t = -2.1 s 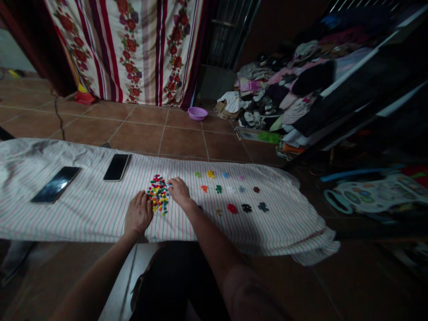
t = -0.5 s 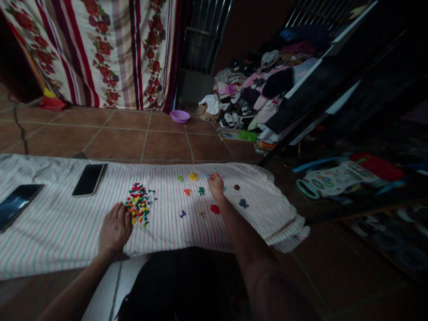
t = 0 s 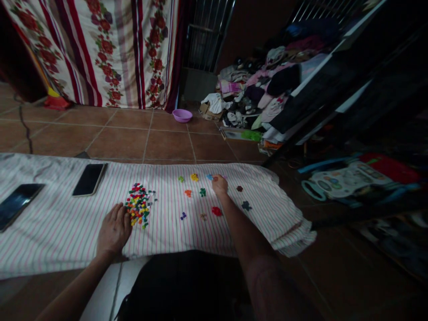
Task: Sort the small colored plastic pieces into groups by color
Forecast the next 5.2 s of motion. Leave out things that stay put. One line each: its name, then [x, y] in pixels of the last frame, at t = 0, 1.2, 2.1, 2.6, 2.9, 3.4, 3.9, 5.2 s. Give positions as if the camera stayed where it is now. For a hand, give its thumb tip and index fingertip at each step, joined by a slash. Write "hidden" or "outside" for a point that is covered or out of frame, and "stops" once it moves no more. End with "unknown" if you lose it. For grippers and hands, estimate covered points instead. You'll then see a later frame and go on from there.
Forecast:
left hand: [128, 220]/[131, 216] [129, 218]/[131, 208] [129, 217]/[131, 210] [129, 217]/[131, 207] stops
right hand: [216, 181]/[211, 178] [208, 177]/[206, 173] [152, 191]/[149, 190] [151, 193]/[147, 190] [148, 199]/[143, 194] [132, 199]/[130, 199] [130, 197]/[129, 200] [179, 180]/[175, 178]

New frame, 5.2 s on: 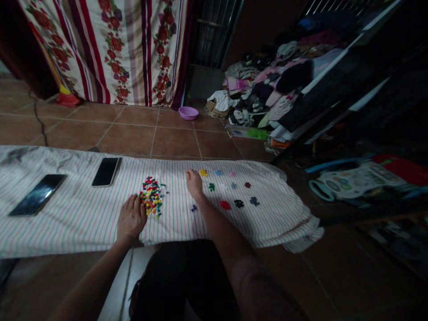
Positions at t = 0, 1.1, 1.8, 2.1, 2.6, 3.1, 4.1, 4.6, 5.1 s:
gray plastic piece: [168, 193] [168, 193] [168, 193] [168, 193] [168, 193] [163, 195] [171, 191] [214, 186] [235, 188]
right hand: [189, 175]/[185, 173] [191, 176]/[191, 172] [196, 176]/[190, 171] [198, 176]/[194, 170] [174, 190]/[169, 189] [167, 198]/[161, 196] [173, 194]/[169, 191] [215, 188]/[212, 184] [239, 191]/[235, 187]

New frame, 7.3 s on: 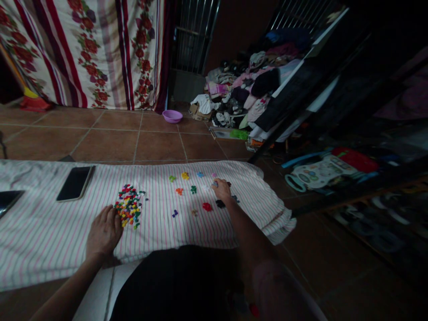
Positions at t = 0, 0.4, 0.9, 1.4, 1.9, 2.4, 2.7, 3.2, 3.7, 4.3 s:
dark green plastic piece: hidden hidden hidden hidden hidden [140, 209] [140, 210] [157, 203] [189, 192] [195, 189]
left hand: [118, 222]/[121, 218] [119, 222]/[121, 214] [118, 220]/[120, 212] [118, 219]/[119, 208] [118, 219]/[120, 211] [119, 220]/[121, 217] [118, 219]/[120, 217] [118, 220]/[122, 215] stops
right hand: [213, 186]/[214, 182] [213, 187]/[214, 182] [215, 182]/[213, 179] [179, 190]/[175, 188] [142, 214]/[137, 212] [141, 215]/[138, 213] [144, 214]/[140, 212] [160, 207]/[155, 203] [191, 197]/[187, 193] [197, 192]/[194, 190]

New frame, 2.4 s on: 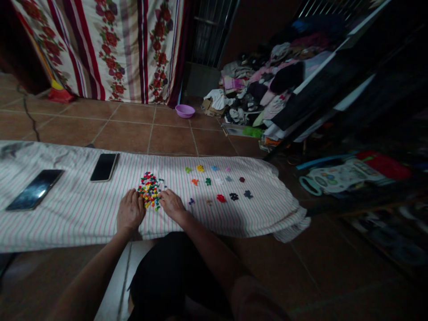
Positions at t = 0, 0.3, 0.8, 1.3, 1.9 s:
dark green plastic piece: [160, 195] [160, 196] [175, 191] [205, 184] [210, 182]
right hand: [161, 200]/[158, 198] [163, 200]/[160, 198] [178, 195]/[173, 191] [206, 188]/[203, 185] [211, 185]/[209, 182]

